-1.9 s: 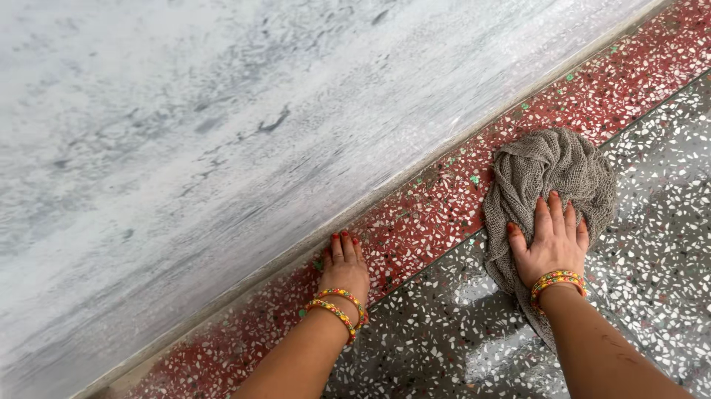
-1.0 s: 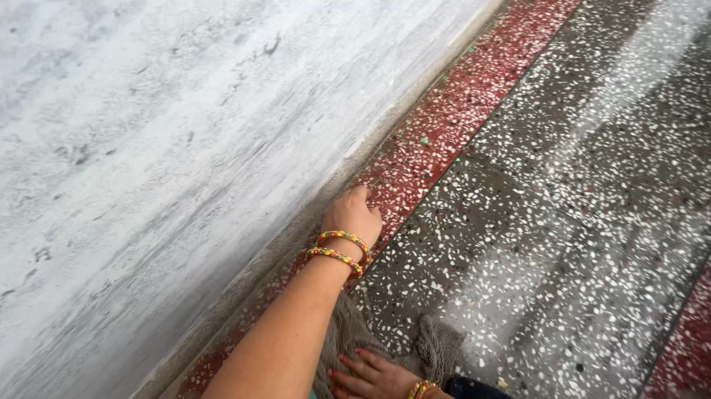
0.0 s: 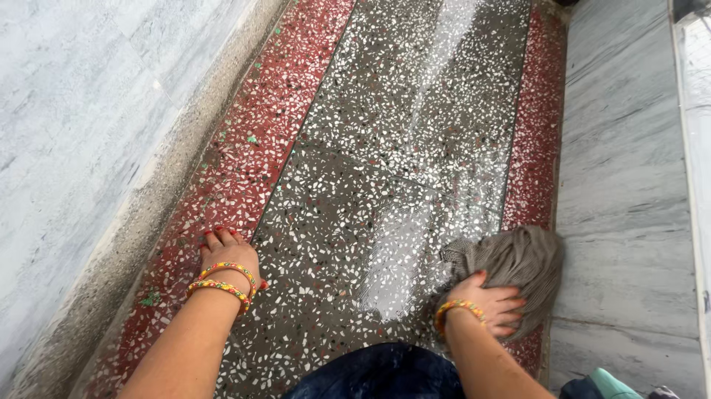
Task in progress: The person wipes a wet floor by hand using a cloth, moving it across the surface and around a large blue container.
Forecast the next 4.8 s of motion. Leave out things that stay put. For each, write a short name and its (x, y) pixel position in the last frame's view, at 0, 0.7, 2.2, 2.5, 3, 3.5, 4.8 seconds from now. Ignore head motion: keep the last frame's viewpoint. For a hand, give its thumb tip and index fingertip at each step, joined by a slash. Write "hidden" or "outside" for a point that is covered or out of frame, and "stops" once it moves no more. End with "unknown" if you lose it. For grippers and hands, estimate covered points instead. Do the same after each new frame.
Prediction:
grey-brown mesh cloth: (511, 272) (312, 235) (249, 299) (310, 196) (263, 171) (253, 172) (271, 216)
left hand: (264, 285)/(229, 230) (239, 262)/(229, 221) (162, 249)/(152, 225) (172, 280)/(152, 242) (201, 288)/(151, 230) (198, 290)/(150, 240) (190, 274)/(157, 227)
right hand: (481, 268)/(517, 285) (334, 248)/(340, 216) (275, 288)/(252, 282) (359, 175)/(362, 164) (256, 221)/(264, 188) (288, 185)/(287, 162) (257, 270)/(251, 245)

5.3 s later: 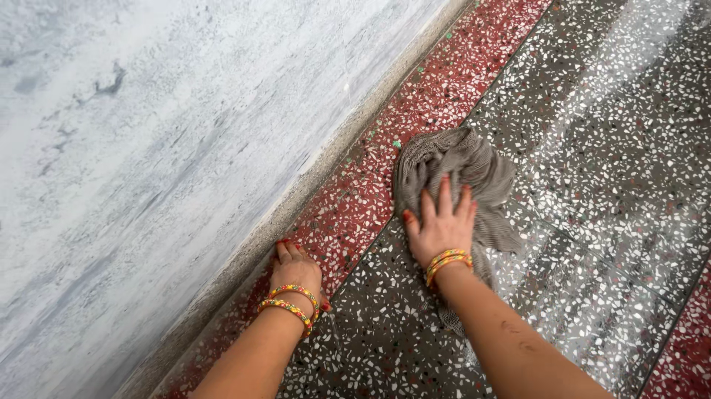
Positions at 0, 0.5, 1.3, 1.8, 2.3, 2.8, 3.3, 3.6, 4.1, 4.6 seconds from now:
grey-brown mesh cloth: (453, 183) (371, 193) (412, 181) (383, 274) (345, 317) outside (362, 394) (348, 396) (405, 240) (557, 226)
left hand: (326, 313)/(296, 248) (321, 312)/(295, 253) (315, 311)/(288, 253) (329, 282)/(311, 253) (330, 358)/(324, 308) outside (349, 379)/(347, 367) (307, 281)/(308, 273) (351, 258)/(325, 234) (371, 302)/(329, 248)
right hand: (408, 211)/(427, 187) (380, 215)/(376, 190) (386, 231)/(392, 203) (402, 261)/(390, 242) (339, 292)/(337, 276) (287, 344)/(284, 329) (338, 289)/(332, 274) (348, 359)/(331, 323) (409, 270)/(409, 233) (503, 254)/(532, 220)

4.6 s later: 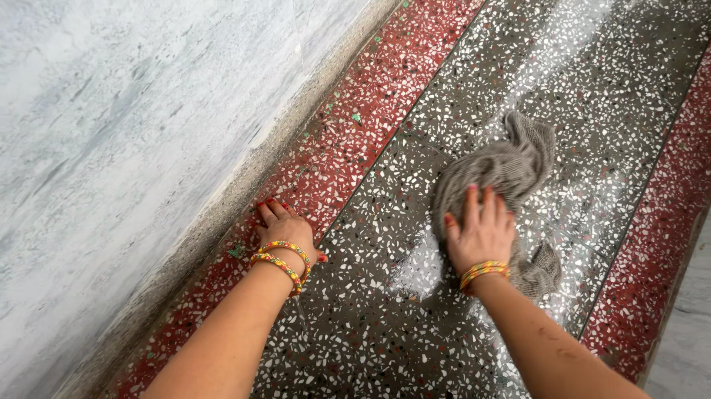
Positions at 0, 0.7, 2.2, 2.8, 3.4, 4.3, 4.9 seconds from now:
grey-brown mesh cloth: (494, 188) (404, 271) hidden (297, 316) (304, 328) outside outside
left hand: (326, 262)/(284, 210) (312, 221)/(317, 213) (402, 210)/(406, 182) (247, 182)/outside (414, 241)/(371, 15) unknown
right hand: (448, 214)/(474, 184) (368, 220)/(364, 201) (331, 281)/(288, 266) (306, 305)/(264, 351) (309, 312)/(264, 353) outside outside

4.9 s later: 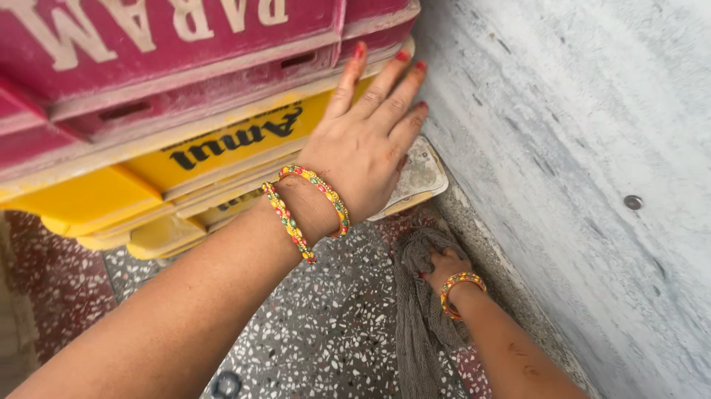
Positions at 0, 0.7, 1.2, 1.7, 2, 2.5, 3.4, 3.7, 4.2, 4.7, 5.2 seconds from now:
grey-brown mesh cloth: (424, 283) (336, 221) (403, 200) (230, 150) (169, 186) (339, 161) (265, 179) (272, 187) (143, 200) (157, 113) (149, 93)
small dark round cap: (226, 385) hidden hidden (128, 44) (115, 0) (145, 105) (268, 96) stops
left hand: (400, 153)/(418, 106) (255, 265)/(270, 249) (255, 234)/(268, 224) (227, 76)/(229, 66) (237, 50)/(238, 42) (227, 148)/(237, 143) (301, 212)/(316, 183) (279, 230)/(298, 190) (175, 223)/(169, 190) (191, 130)/(176, 91) (182, 106)/(159, 74)
right hand: (426, 277)/(436, 253) (337, 246)/(324, 218) (380, 225)/(394, 197) (222, 204)/(210, 175) (195, 215)/(187, 202) (325, 189)/(340, 166) (389, 198)/(386, 186) (385, 206)/(382, 200) (339, 188)/(337, 185) (331, 175)/(330, 155) (332, 197)/(326, 157)

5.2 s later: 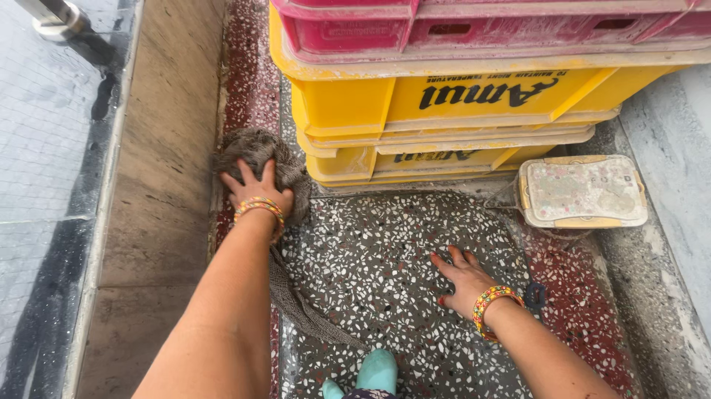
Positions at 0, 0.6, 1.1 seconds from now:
grey-brown mesh cloth: (261, 177) (349, 244) (240, 263)
left hand: (291, 192)/(271, 158) (359, 283)/(371, 238) (271, 266)/(236, 256)
right hand: (441, 301)/(432, 252) (423, 276)/(422, 254) (424, 282)/(423, 268)

